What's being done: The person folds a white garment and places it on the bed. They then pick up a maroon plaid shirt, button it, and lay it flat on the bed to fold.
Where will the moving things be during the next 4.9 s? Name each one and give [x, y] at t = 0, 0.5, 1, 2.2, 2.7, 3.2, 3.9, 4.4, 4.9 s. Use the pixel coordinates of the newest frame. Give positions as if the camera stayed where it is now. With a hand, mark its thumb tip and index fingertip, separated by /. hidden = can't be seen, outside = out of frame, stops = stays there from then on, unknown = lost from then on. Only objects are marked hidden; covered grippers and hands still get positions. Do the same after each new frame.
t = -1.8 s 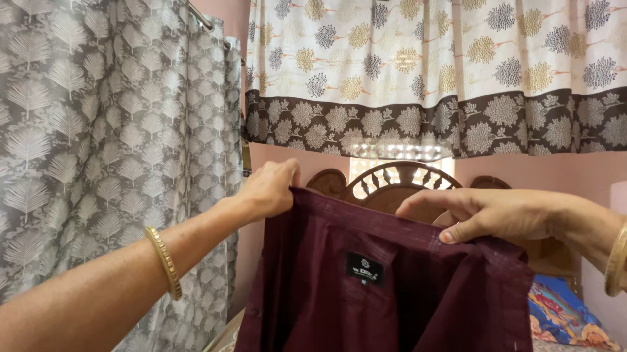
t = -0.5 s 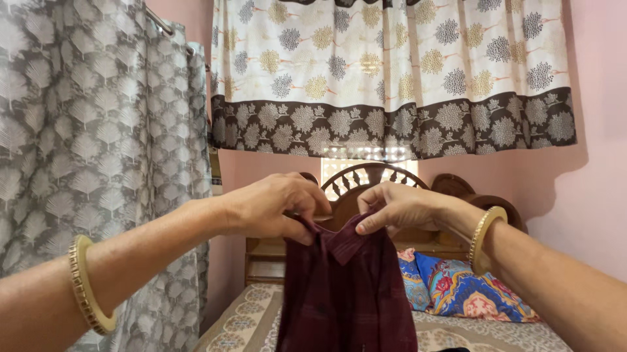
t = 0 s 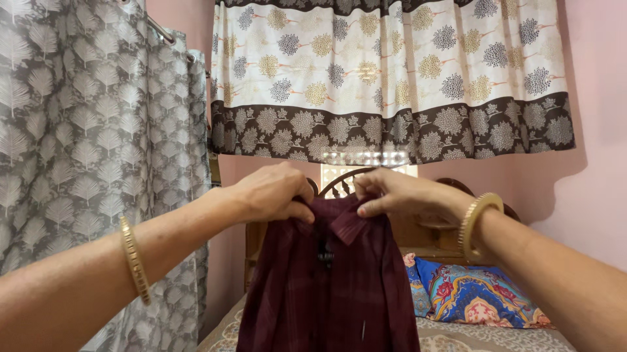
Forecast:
maroon plaid shirt: [331, 288] [329, 305] [347, 319] [355, 329] [338, 347] outside [349, 349] outside outside
left hand: [313, 222]/[311, 205] [312, 245]/[306, 232] [313, 261]/[311, 254] [338, 258]/[335, 266] [312, 251]/[304, 258] [329, 258]/[330, 265] [331, 263]/[331, 271] [337, 266]/[341, 276] [343, 276]/[345, 282]
right hand: [357, 211]/[364, 200] [357, 235]/[344, 233] [358, 292]/[364, 262] [349, 274]/[348, 261] [332, 271]/[330, 258] [344, 276]/[346, 262] [343, 279]/[342, 260] [349, 287]/[348, 271] [350, 284]/[349, 268]

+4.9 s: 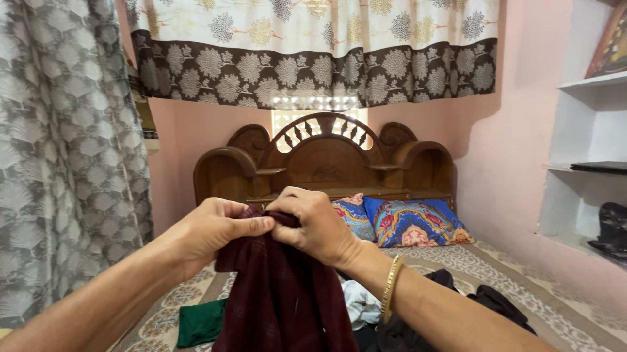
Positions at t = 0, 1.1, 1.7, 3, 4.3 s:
maroon plaid shirt: [282, 298] [274, 300] [276, 300] [278, 301] [271, 267]
left hand: [266, 221]/[270, 226] [259, 226]/[259, 233] [258, 237]/[256, 225] [264, 240]/[265, 230] [223, 218]/[213, 216]
right hand: [273, 228]/[271, 212] [276, 229]/[269, 224] [280, 231]/[270, 229] [279, 232]/[275, 239] [289, 185]/[270, 149]

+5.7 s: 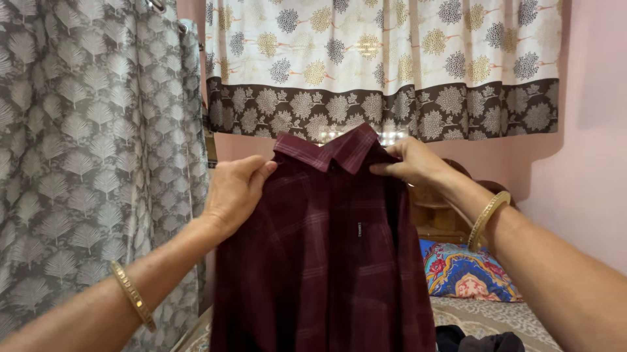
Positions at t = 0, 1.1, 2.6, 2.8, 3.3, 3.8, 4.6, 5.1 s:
maroon plaid shirt: [321, 254] [317, 254] outside outside outside outside outside outside
left hand: [274, 163]/[264, 174] [237, 180]/[236, 195] outside outside outside outside outside outside
right hand: [372, 176]/[369, 171] [403, 176]/[397, 188] outside outside outside outside outside outside

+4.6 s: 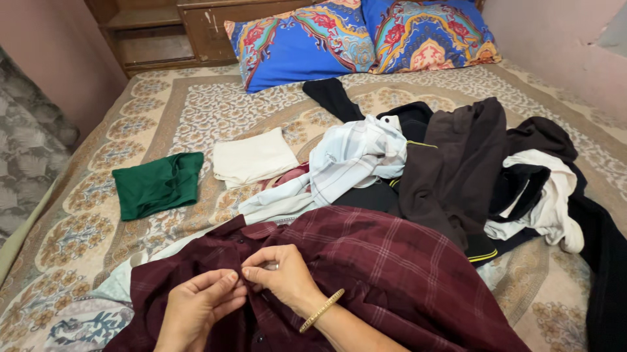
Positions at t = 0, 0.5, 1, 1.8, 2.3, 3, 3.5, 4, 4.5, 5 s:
maroon plaid shirt: [323, 288] [314, 289] [311, 295] [289, 298] [276, 297] [295, 287] [296, 286] [295, 288] [295, 294] [293, 296]
left hand: [229, 278]/[235, 276] [229, 270]/[237, 273] [225, 265]/[231, 261] [245, 334]/[227, 305] [224, 299]/[223, 291] [242, 303]/[230, 290] [232, 286]/[221, 288] [235, 282]/[229, 289] [232, 286]/[220, 285] [234, 285]/[219, 281]
right hand: [245, 271]/[244, 270] [238, 271]/[242, 267] [237, 262]/[236, 256] [280, 303]/[275, 285] [242, 313]/[249, 284] [264, 296]/[258, 282] [264, 273]/[254, 264] [250, 283]/[252, 275] stops

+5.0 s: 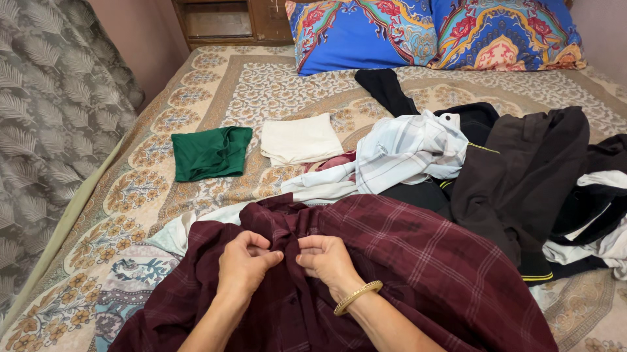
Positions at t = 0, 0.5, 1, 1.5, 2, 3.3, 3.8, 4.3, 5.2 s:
maroon plaid shirt: [333, 278] [335, 273] [340, 263] [346, 268] [351, 280] [345, 282] [336, 290] stops
left hand: [279, 257]/[266, 250] [277, 272]/[267, 256] [264, 265]/[261, 257] [268, 273]/[265, 262] [282, 262]/[273, 254] [289, 254]/[286, 249] [282, 254]/[281, 249] stops
right hand: [297, 258]/[296, 246] [290, 297]/[304, 286] [288, 283]/[301, 273] [293, 273]/[300, 272] [290, 256]/[293, 244] [298, 261]/[298, 257] [301, 250]/[294, 247] [298, 251]/[298, 249] [293, 257]/[294, 250]

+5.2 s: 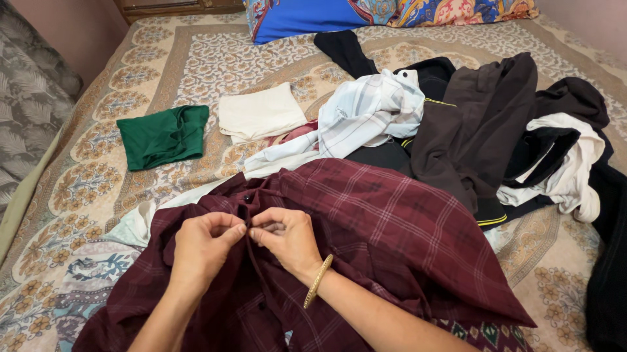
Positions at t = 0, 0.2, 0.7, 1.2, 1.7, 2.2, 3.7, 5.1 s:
maroon plaid shirt: [299, 260] [299, 260] [299, 260] [299, 260] [301, 262] [300, 261] [294, 241] [302, 258]
left hand: [241, 228]/[238, 227] [242, 221]/[238, 220] [244, 225]/[238, 224] [244, 222]/[239, 229] [241, 222]/[243, 230] [228, 207]/[229, 211] [242, 264]/[234, 261] [232, 241]/[233, 248]
right hand: [252, 231]/[252, 225] [252, 231]/[253, 224] [250, 235]/[251, 228] [251, 234]/[252, 228] [249, 228]/[250, 225] [241, 247]/[252, 225] [267, 264]/[257, 256] [243, 238]/[244, 233]

